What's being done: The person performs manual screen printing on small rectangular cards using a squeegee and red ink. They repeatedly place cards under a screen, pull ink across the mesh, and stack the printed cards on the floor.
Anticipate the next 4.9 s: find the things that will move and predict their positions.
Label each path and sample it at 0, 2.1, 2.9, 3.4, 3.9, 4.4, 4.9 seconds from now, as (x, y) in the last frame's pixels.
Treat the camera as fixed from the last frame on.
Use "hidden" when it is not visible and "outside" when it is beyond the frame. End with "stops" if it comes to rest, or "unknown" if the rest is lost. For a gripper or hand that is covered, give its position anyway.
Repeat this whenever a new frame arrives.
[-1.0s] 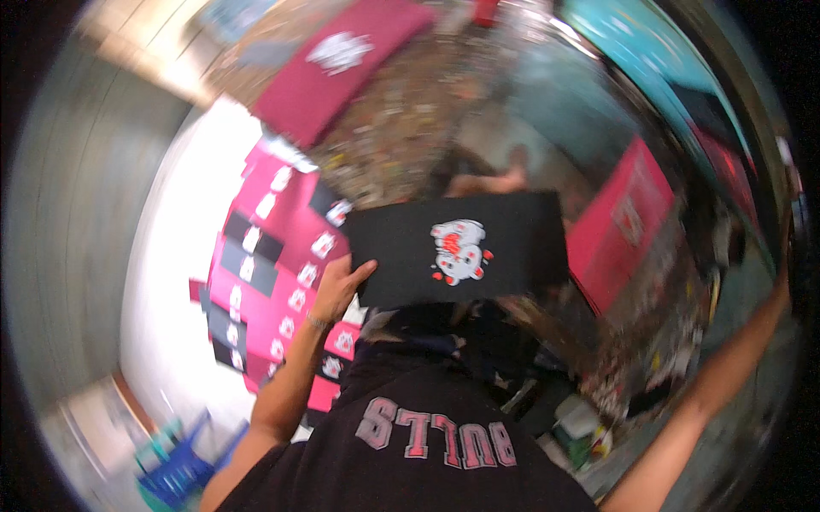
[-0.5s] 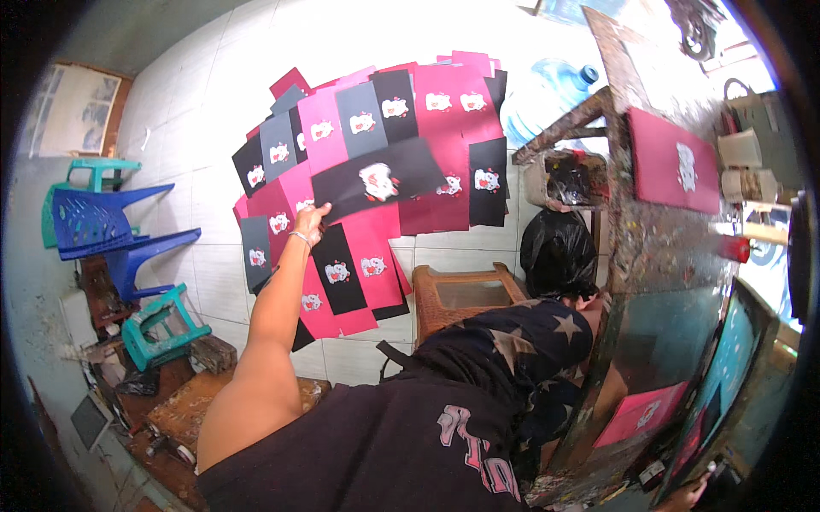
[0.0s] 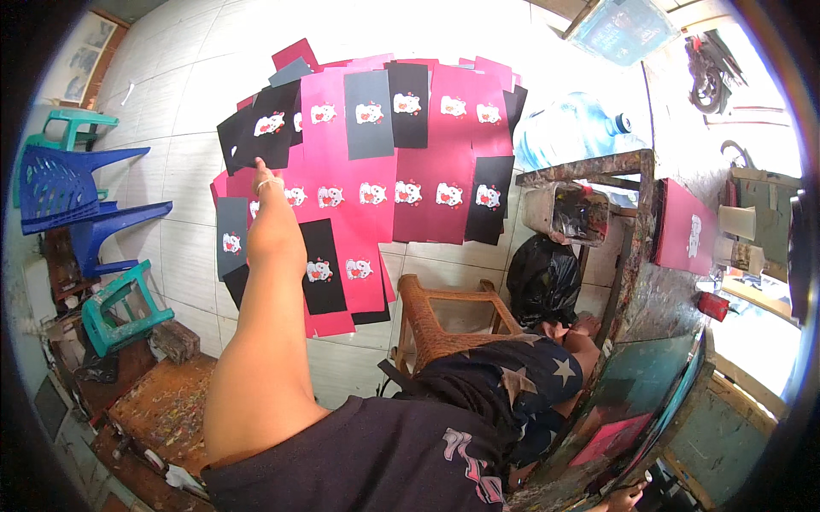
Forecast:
wood-framed printing screen: (679, 403) hidden hidden (674, 459) (642, 411) (640, 408) (644, 421)
wooden squeegee: hidden hidden hidden (666, 479) (607, 438) (632, 433) (601, 451)

